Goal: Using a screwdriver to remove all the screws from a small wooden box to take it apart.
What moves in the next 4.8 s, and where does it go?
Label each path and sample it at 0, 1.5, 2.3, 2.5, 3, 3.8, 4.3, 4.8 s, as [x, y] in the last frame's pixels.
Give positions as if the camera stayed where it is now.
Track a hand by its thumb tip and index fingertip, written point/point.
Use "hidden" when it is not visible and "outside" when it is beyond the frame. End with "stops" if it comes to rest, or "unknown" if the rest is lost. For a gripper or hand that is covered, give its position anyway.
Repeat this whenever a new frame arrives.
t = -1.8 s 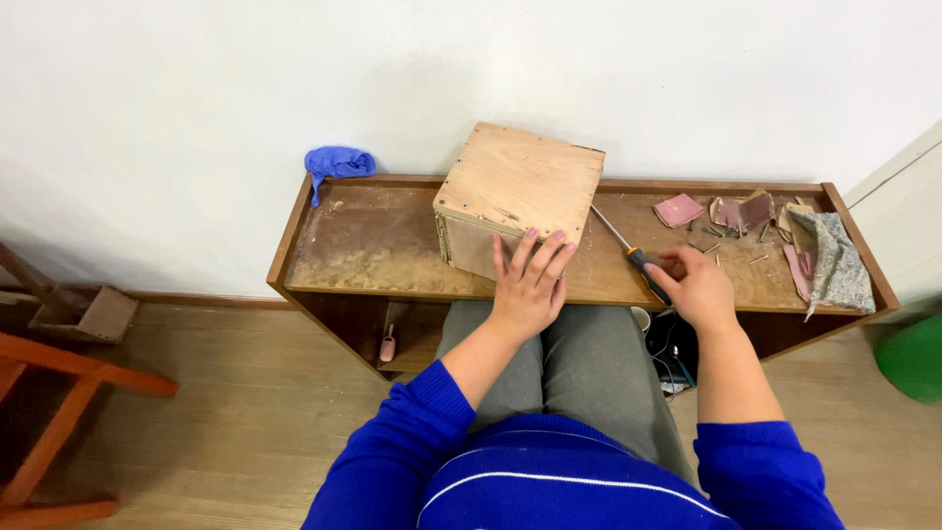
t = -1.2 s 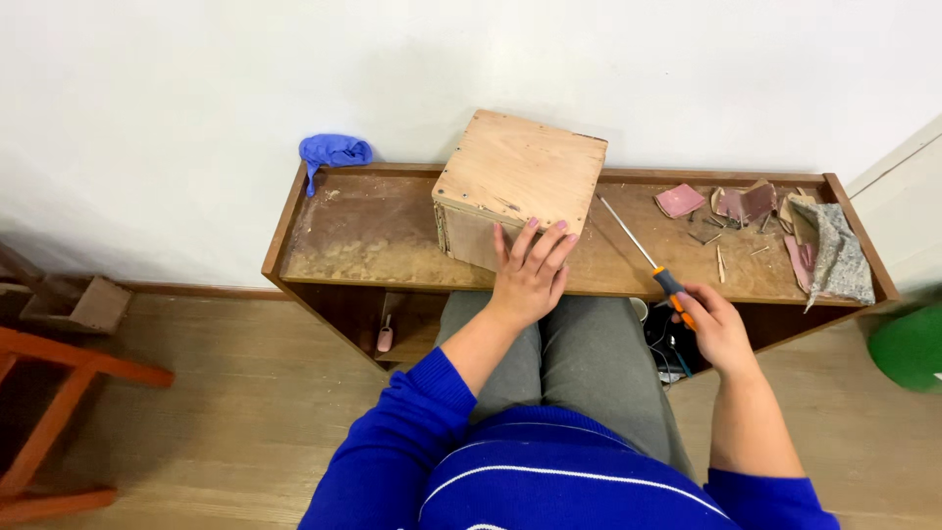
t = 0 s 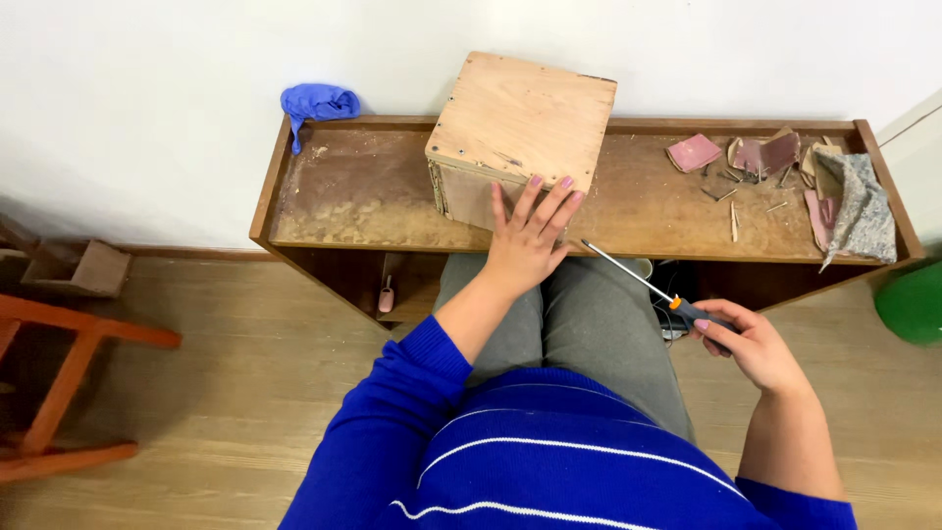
left hand: [565, 242]/[579, 195] [554, 227]/[577, 195] [570, 236]/[577, 194] [576, 238]/[590, 199] [575, 239]/[590, 198] [564, 229]/[590, 198] [567, 228]/[580, 225] [574, 235]/[590, 219]
right hand: [698, 324]/[685, 313] [684, 319]/[663, 311] [694, 295]/[701, 281] [707, 307]/[713, 294] [723, 303]/[703, 313] [703, 328]/[714, 302] [706, 326]/[716, 304] [713, 321]/[713, 307]

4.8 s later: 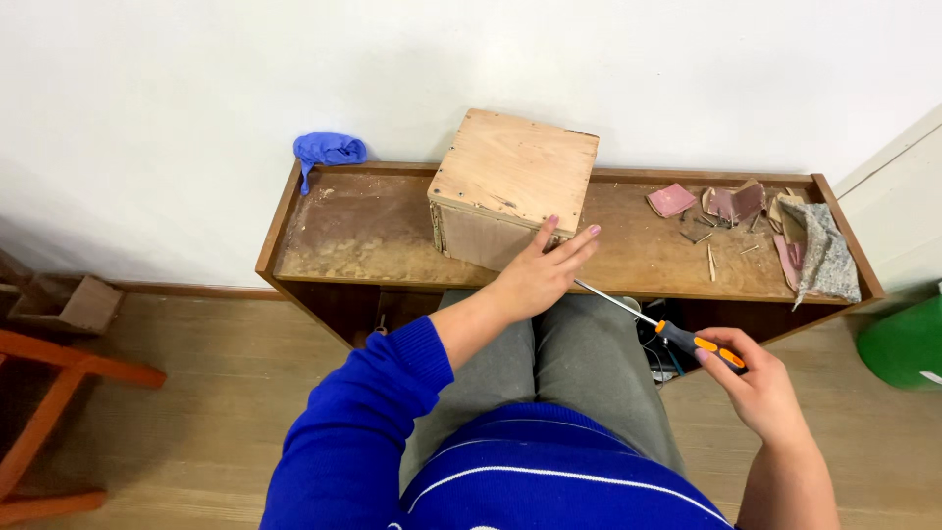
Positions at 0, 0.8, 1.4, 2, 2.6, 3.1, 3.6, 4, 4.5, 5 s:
left hand: [566, 273]/[581, 259] [569, 272]/[572, 268] [578, 285]/[570, 278] [581, 278]/[577, 273] [555, 271]/[574, 229] [554, 270]/[575, 229] [553, 270]/[575, 228] [552, 269]/[574, 227] [543, 254]/[596, 244] [573, 272]/[568, 274]
right hand: [700, 355]/[699, 342] [697, 361]/[704, 336] [707, 359]/[713, 336] [705, 356]/[709, 340] [720, 330]/[712, 332] [712, 330]/[703, 334] [698, 347]/[700, 329] [696, 348]/[697, 334] [699, 354]/[708, 326] [697, 356]/[704, 327]

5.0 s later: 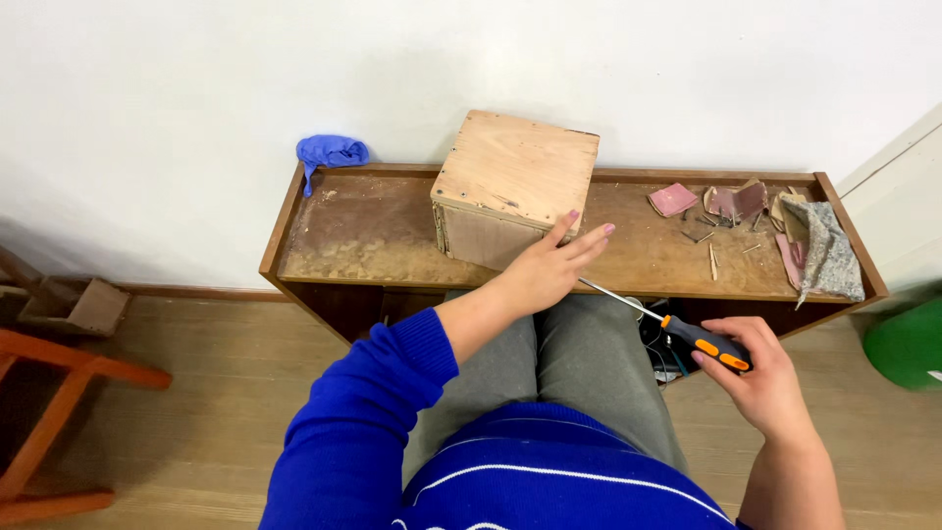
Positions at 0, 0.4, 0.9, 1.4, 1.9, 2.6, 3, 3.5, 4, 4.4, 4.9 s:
screwdriver with black and orange handle: [662, 321] [662, 323] [662, 322] [663, 322] [663, 326] [661, 326] [661, 329] [661, 328] [664, 328] [666, 328] [686, 320]
right hand: [699, 356]/[705, 327] [701, 358]/[705, 334] [704, 355]/[709, 336] [704, 357]/[711, 330] [699, 361]/[713, 332] [705, 348]/[703, 344] [705, 348]/[701, 348] [707, 351]/[702, 348] [698, 365]/[709, 342] [700, 362]/[709, 346] [721, 348]/[736, 329]

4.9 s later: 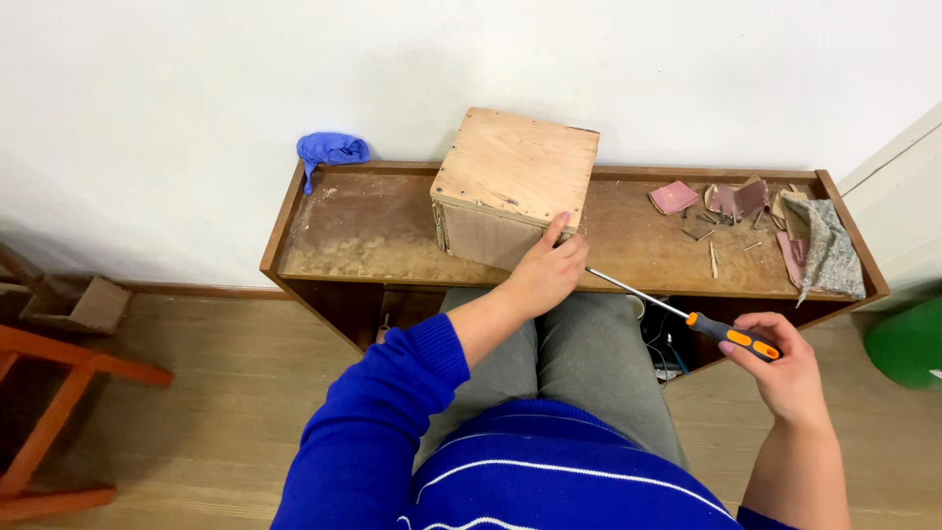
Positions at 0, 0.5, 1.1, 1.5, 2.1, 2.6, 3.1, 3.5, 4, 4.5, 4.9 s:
screwdriver with black and orange handle: [687, 317] [660, 253] [614, 246] [612, 246] [612, 246] [612, 246] [612, 246] [612, 246] [612, 246] [608, 244] [633, 255]
small metal screw: hidden hidden hidden hidden hidden hidden hidden [571, 281] [663, 235] stops
left hand: [577, 259]/[574, 260] [576, 265]/[580, 255] [580, 265]/[589, 254] [567, 261]/[592, 236] [563, 286]/[589, 239] [562, 292]/[590, 240] [563, 288]/[589, 241] [560, 286]/[589, 240] [554, 261]/[586, 236] stops
right hand: [723, 345]/[738, 325] [677, 276]/[692, 268] [582, 270]/[583, 270] [562, 264]/[564, 268] [564, 278]/[574, 278] [560, 275]/[568, 283] [561, 274]/[570, 281] [564, 283]/[574, 279] [657, 241]/[669, 240] [597, 261]/[616, 248] [642, 278]/[642, 268]

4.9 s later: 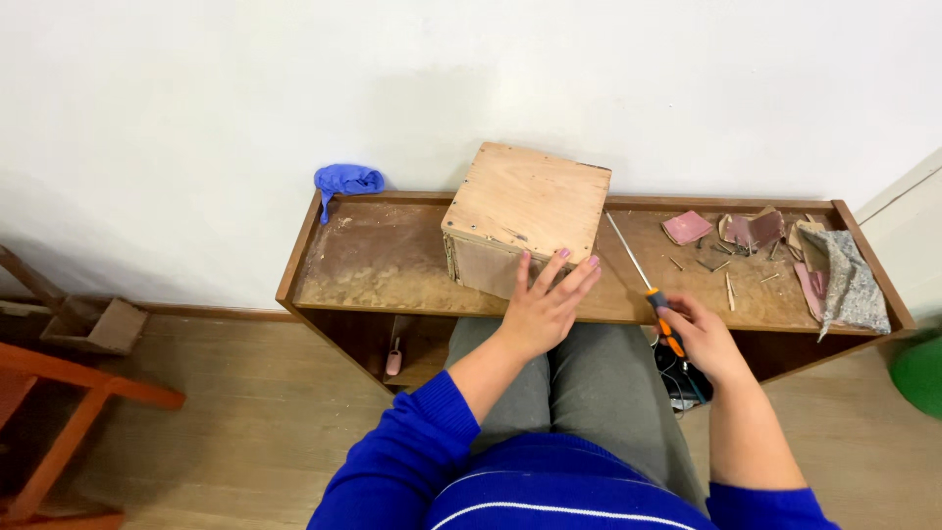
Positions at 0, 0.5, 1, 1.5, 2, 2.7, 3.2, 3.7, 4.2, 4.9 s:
screwdriver with black and orange handle: [651, 290] [693, 370] [668, 375] [672, 371] [666, 369] [654, 374] [665, 361] [661, 357] [652, 364] [645, 369]
left hand: [571, 296]/[603, 269] [569, 296]/[599, 267] [564, 298]/[597, 270] [571, 295]/[598, 270] [568, 293]/[596, 272] [571, 295]/[602, 273] [581, 286]/[587, 253] [589, 283]/[591, 248] [576, 282]/[583, 250] [575, 282]/[582, 250]
right hand: [659, 311]/[659, 301] [709, 404]/[704, 384] [695, 402]/[681, 385] [699, 399]/[685, 379] [692, 395]/[679, 378] [679, 400]/[674, 378] [696, 395]/[688, 375] [698, 385]/[687, 366] [691, 389]/[678, 371] [688, 392]/[671, 376]

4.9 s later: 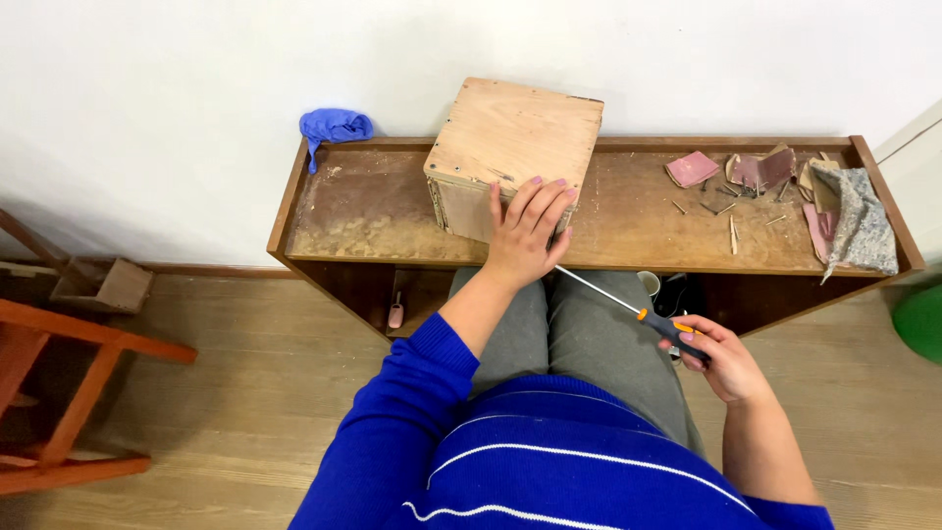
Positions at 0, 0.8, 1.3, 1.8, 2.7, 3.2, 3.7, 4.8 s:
screwdriver with black and orange handle: [639, 312] [654, 303] [640, 311] [635, 313] [644, 312] [646, 315] [654, 310] [652, 299]
left hand: [570, 225]/[576, 190] [570, 226]/[575, 191] [569, 225]/[575, 192] [560, 222]/[575, 190] [536, 221]/[567, 193] stops
right hand: [683, 335]/[667, 321] [692, 332]/[680, 313] [678, 333]/[662, 324] [668, 327]/[655, 324] [680, 327]/[670, 322] [681, 328]/[674, 323] [689, 330]/[686, 321] [682, 329]/[695, 307]

